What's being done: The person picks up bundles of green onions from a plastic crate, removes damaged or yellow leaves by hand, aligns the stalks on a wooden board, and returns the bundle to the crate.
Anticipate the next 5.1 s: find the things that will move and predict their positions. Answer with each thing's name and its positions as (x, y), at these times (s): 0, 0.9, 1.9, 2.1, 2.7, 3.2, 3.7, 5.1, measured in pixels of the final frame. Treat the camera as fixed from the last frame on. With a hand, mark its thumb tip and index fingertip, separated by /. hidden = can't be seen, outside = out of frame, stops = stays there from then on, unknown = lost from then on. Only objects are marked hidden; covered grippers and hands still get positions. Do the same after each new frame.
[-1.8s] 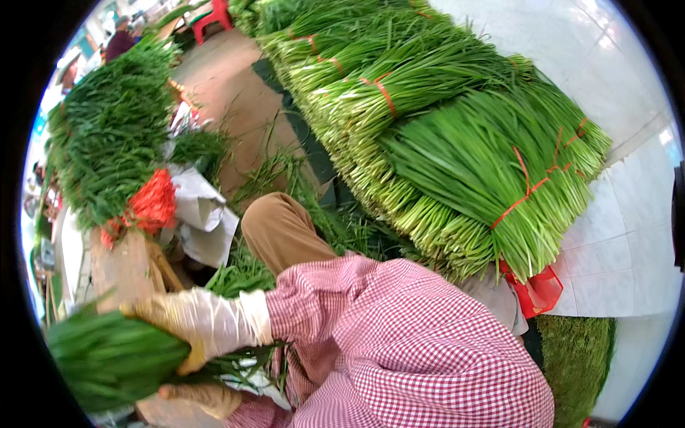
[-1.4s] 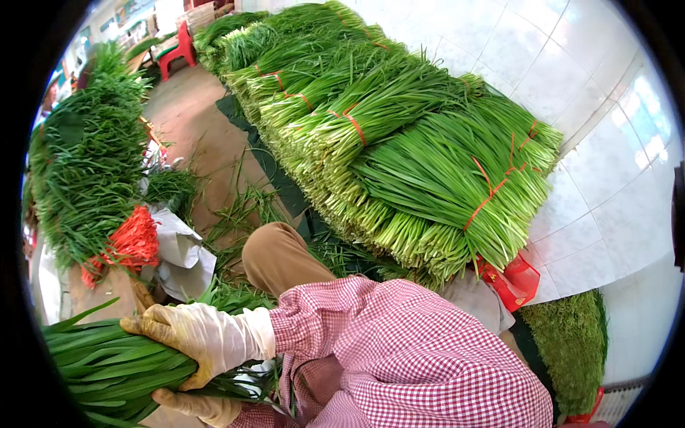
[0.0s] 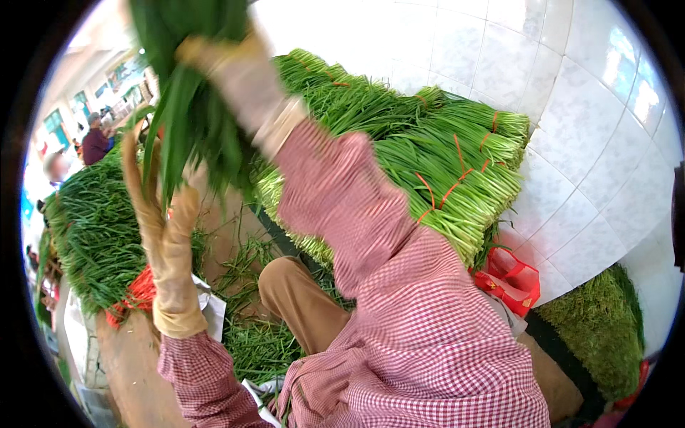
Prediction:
large bundle of green onions: (200, 70) (409, 119) (333, 131) (292, 131) hidden hidden hidden hidden
left hand: (182, 194)/(127, 147) (237, 291)/(221, 274) (246, 334)/(225, 315) (251, 352)/(232, 330) outside outside outside outside
right hand: (180, 55)/(199, 24) (417, 118)/(415, 130) (351, 102)/(358, 94) (296, 124)/(300, 120) outside outside outside outside

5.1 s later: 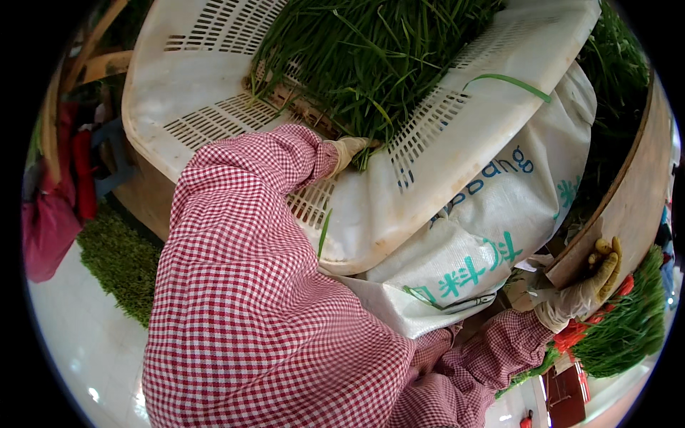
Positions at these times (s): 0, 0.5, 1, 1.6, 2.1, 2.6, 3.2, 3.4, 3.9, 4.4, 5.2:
small loose bunch of green onions: (380, 105) (369, 97) (240, 112) (642, 242) (627, 253) (627, 253) (613, 257) (611, 280) hidden hidden hidden
left hand: (385, 141)/(369, 150) (363, 129)/(363, 137) (174, 198)/(244, 159) (607, 282)/(601, 276) (588, 288)/(577, 269) (621, 228)/(616, 174) (626, 251)/(622, 232) (619, 276)/(627, 254) unknown
right hand: (612, 259)/(612, 241) (607, 250)/(607, 231) (605, 247)/(606, 229) (514, 285)/(511, 271) (506, 294)/(509, 280) (595, 293)/(596, 282) (614, 247)/(612, 226) (610, 268)/(615, 246) unknown

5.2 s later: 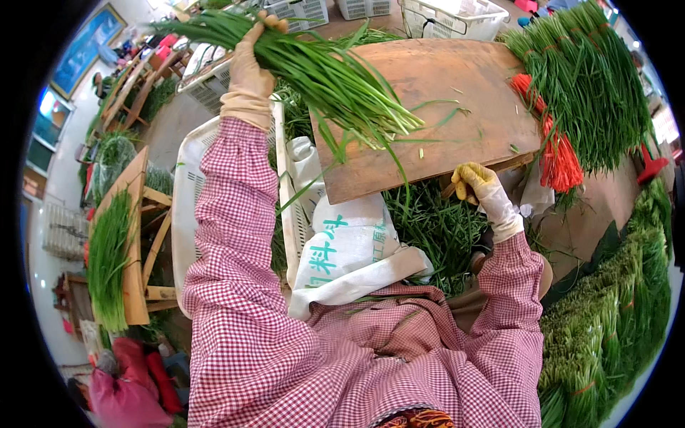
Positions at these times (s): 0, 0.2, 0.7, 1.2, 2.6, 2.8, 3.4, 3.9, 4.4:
small loose bunch of green onions: (305, 70) (309, 73) (317, 87) (328, 85) (337, 98) (316, 80) (337, 90) (321, 91) (296, 89)
left hand: (258, 25)/(265, 17) (260, 27)/(271, 16) (256, 32)/(271, 21) (274, 34)/(285, 29) (277, 42)/(285, 42) (251, 39)/(259, 39) (272, 41)/(280, 43) (257, 45)/(266, 43) (230, 49)/(246, 48)
right hand: (462, 172)/(451, 179) (464, 161)/(455, 155) (505, 174)/(492, 173) (441, 131)/(418, 132) (469, 186)/(446, 193) (492, 197)/(482, 191) (403, 154)/(387, 142) (410, 150)/(408, 134) (462, 226)/(472, 223)

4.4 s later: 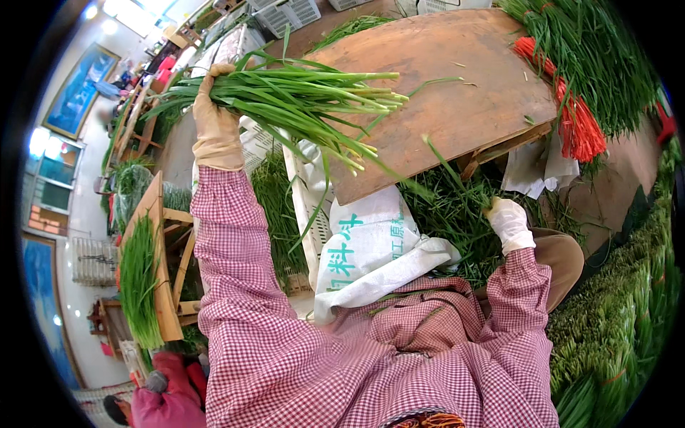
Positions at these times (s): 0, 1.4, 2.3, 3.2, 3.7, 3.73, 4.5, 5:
small loose bunch of green onions: (284, 96) (277, 101) (278, 95) (293, 91) (283, 97) (282, 98) (301, 103) (310, 106)
left hand: (209, 73)/(223, 69) (219, 75)/(220, 77) (215, 67)/(217, 71) (219, 67)/(224, 71) (212, 80)/(216, 80) (213, 79)/(217, 79) (228, 79)/(234, 69) (236, 74)/(244, 58)
right hand: (483, 208)/(494, 203) (449, 213)/(447, 194) (445, 217)/(445, 216) (436, 179)/(435, 172) (447, 209)/(445, 223) (454, 214)/(456, 219) (397, 215)/(402, 205) (440, 141)/(435, 122)

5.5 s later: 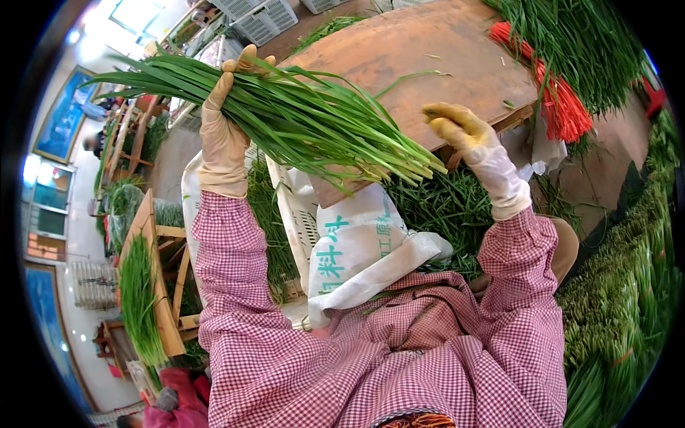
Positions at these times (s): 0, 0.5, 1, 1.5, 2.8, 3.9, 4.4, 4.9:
small loose bunch of green onions: (289, 116) (288, 117) (286, 112) (281, 122) (245, 112) (259, 95) (261, 80) (258, 86)
left hand: (226, 76)/(234, 63) (220, 79)/(226, 64) (229, 69)/(237, 56) (211, 80)/(222, 64) (181, 101)/(187, 86) (190, 78)/(202, 61) (176, 60)/(188, 39) (176, 68)/(186, 52)
right hand: (439, 127)/(431, 115) (423, 99)/(408, 106) (401, 100)/(394, 99) (488, 126)/(460, 128) (450, 166)/(428, 177) (482, 181)/(465, 193) (395, 135)/(376, 134) (459, 199)/(471, 198)

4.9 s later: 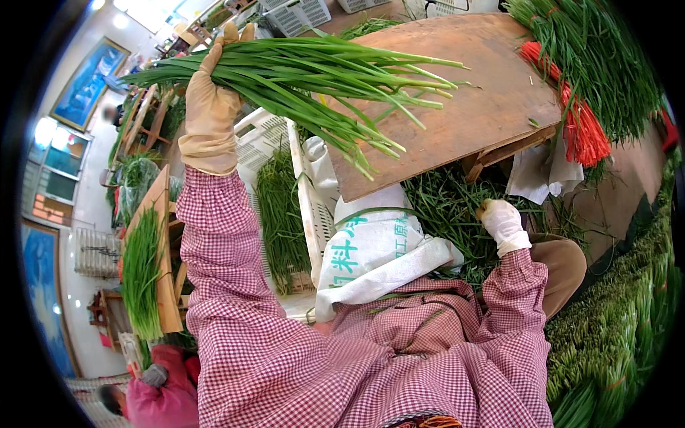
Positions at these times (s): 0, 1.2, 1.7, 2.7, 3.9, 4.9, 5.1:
small loose bunch of green onions: (291, 77) (285, 115) (271, 131) (289, 147) (296, 138) (357, 18) (452, 77)
left hand: (212, 49)/(223, 35) (199, 51)/(204, 44) (186, 62)/(181, 71) (215, 73)/(212, 71) (220, 69)/(217, 71) outside (284, 35)/(313, 21)
right hand: (474, 209)/(485, 210) (389, 156)/(375, 133) (457, 219)/(458, 214) (381, 185)/(358, 151) (420, 225)/(414, 208) (405, 115)/(427, 69) (441, 126)/(416, 108)

